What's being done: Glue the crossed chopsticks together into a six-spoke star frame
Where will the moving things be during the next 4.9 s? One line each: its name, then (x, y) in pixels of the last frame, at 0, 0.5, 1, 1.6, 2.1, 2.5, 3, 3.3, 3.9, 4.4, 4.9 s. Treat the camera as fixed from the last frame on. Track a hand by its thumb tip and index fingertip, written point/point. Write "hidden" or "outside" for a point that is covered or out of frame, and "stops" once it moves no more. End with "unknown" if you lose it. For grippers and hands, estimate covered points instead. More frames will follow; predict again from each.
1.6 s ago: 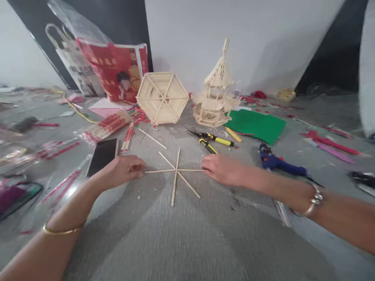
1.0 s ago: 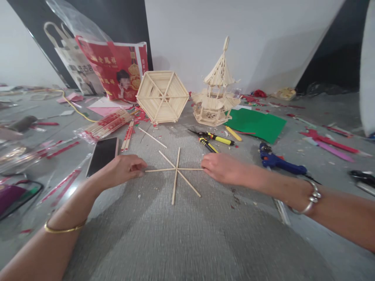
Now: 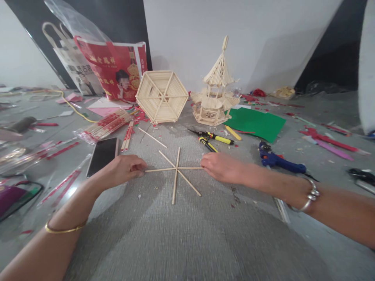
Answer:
right hand: (205, 167)/(206, 171) (207, 165)/(207, 168) (200, 169)/(200, 169) (200, 166)/(199, 169) (200, 166)/(198, 170) (201, 166)/(199, 172) (199, 165)/(197, 171) (198, 165)/(197, 169) (203, 162)/(204, 165) (198, 190)/(199, 191) (198, 191)/(203, 192)

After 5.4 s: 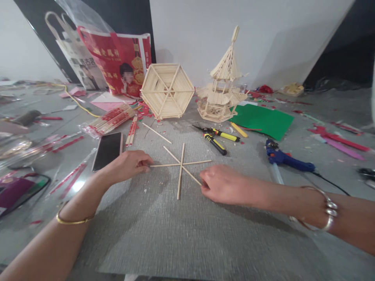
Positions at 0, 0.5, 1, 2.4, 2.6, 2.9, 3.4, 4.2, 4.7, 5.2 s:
left hand: (150, 168)/(151, 166) (151, 163)/(153, 162) (168, 186)/(170, 190) (175, 188)/(176, 192) (175, 187)/(177, 192) (176, 188)/(178, 192) (177, 187)/(179, 191) (161, 164)/(160, 166) (145, 160)/(148, 160) (157, 161)/(158, 163)
right hand: (205, 185)/(208, 188) (203, 184)/(207, 186) (203, 182)/(206, 185) (202, 181)/(204, 184) (203, 181)/(204, 183) (203, 178)/(205, 181) (203, 178)/(205, 181) (220, 151)/(221, 157) (210, 160)/(210, 162) (204, 162)/(206, 164)

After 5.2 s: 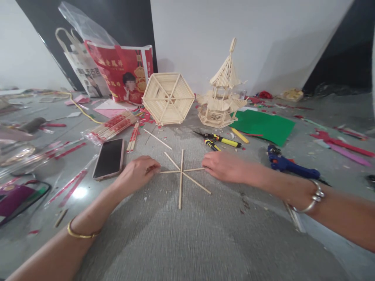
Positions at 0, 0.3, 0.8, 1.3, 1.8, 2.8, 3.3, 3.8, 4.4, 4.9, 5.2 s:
left hand: (158, 168)/(159, 170) (166, 174)/(168, 173) (170, 177)/(171, 173) (171, 176)/(174, 173) (172, 176)/(174, 174) (171, 176)/(174, 173) (171, 177)/(173, 174) (165, 163)/(169, 161) (168, 155)/(170, 155) stops
right hand: (206, 169)/(208, 171) (205, 167)/(207, 169) (205, 165)/(205, 169) (206, 165)/(206, 169) (206, 165)/(205, 169) (215, 168)/(216, 173) (209, 190)/(210, 191) (214, 190)/(212, 188) (220, 196)/(216, 195) (216, 193)/(214, 191) (215, 193)/(212, 192)

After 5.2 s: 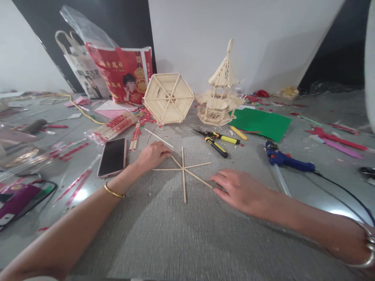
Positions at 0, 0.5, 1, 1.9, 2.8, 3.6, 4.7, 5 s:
left hand: (170, 154)/(171, 154) (157, 158)/(159, 157) (175, 191)/(168, 191) (158, 171)/(160, 171) (158, 170)/(161, 172) (158, 170)/(161, 173) (155, 172)/(154, 174) (155, 173)/(155, 175)
right hand: (216, 188)/(213, 187) (230, 193)/(230, 196) (228, 208)/(230, 218) (231, 213)/(233, 222) (223, 199)/(220, 198) (220, 195)/(216, 192) stops

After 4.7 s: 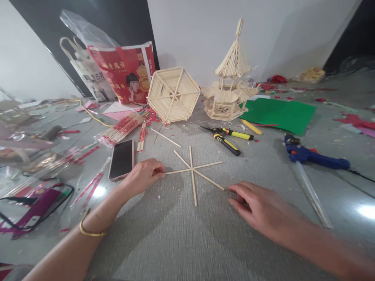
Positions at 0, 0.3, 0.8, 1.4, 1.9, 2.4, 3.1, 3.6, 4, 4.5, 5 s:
left hand: (163, 173)/(162, 175) (163, 174)/(163, 176) (163, 163)/(165, 165) (172, 150)/(177, 150) (170, 152)/(178, 153) (171, 153)/(176, 155) (165, 171)/(167, 171) (159, 168)/(167, 171) (160, 170)/(167, 172) (161, 169)/(166, 172) (155, 168)/(159, 171)

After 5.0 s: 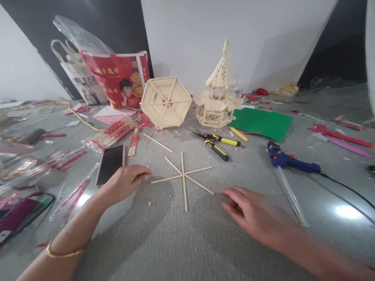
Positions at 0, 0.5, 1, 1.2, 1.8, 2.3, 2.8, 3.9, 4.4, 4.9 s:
left hand: (147, 175)/(151, 177) (148, 176)/(151, 179) (148, 177)/(151, 182) (147, 177)/(150, 183) (149, 178)/(150, 185) (149, 180)/(151, 185) (151, 183)/(153, 185) (152, 179)/(154, 181) stops
right hand: (227, 202)/(221, 199) (224, 201)/(217, 198) (224, 202)/(216, 198) (226, 201)/(217, 197) (226, 201)/(220, 199) (224, 199)/(217, 190) (223, 197)/(212, 191) (218, 196)/(211, 189) (208, 190)/(207, 188) (207, 189)/(202, 190)

